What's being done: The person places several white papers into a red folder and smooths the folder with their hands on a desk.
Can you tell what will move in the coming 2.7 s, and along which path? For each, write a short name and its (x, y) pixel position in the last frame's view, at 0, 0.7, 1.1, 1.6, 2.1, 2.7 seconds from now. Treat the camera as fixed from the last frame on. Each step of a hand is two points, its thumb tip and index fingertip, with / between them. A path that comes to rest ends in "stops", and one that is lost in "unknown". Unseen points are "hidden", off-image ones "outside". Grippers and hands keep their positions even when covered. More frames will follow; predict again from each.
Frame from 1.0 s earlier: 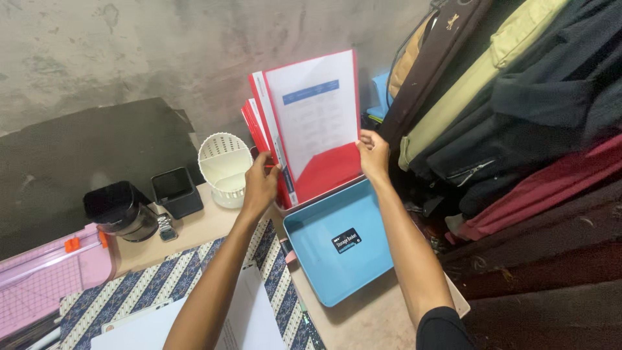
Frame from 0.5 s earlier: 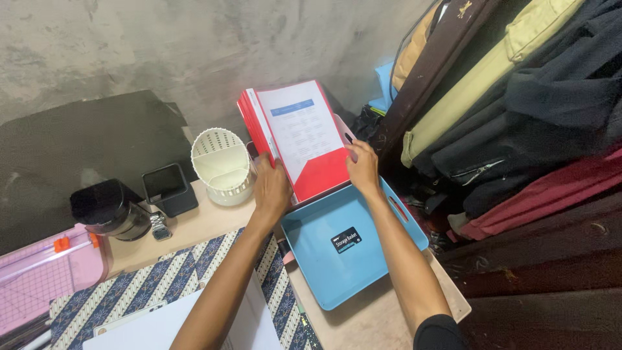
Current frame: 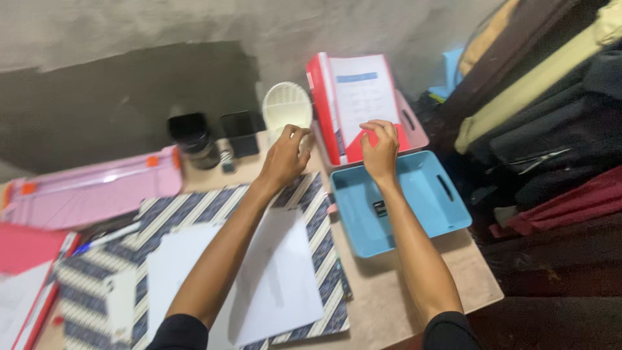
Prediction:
stack of white printed papers: (251, 279) (261, 265) (263, 264) (262, 264) (256, 258) (223, 162)
left hand: (307, 154)/(308, 133) (230, 257)/(230, 220) (233, 257)/(232, 221) (234, 256)/(231, 218) (231, 246)/(211, 198) (148, 214)/(114, 192)
right hand: (365, 136)/(363, 127) (270, 246)/(263, 211) (273, 244)/(266, 220) (270, 246)/(263, 225) (265, 239)/(257, 215) (252, 184)/(254, 166)

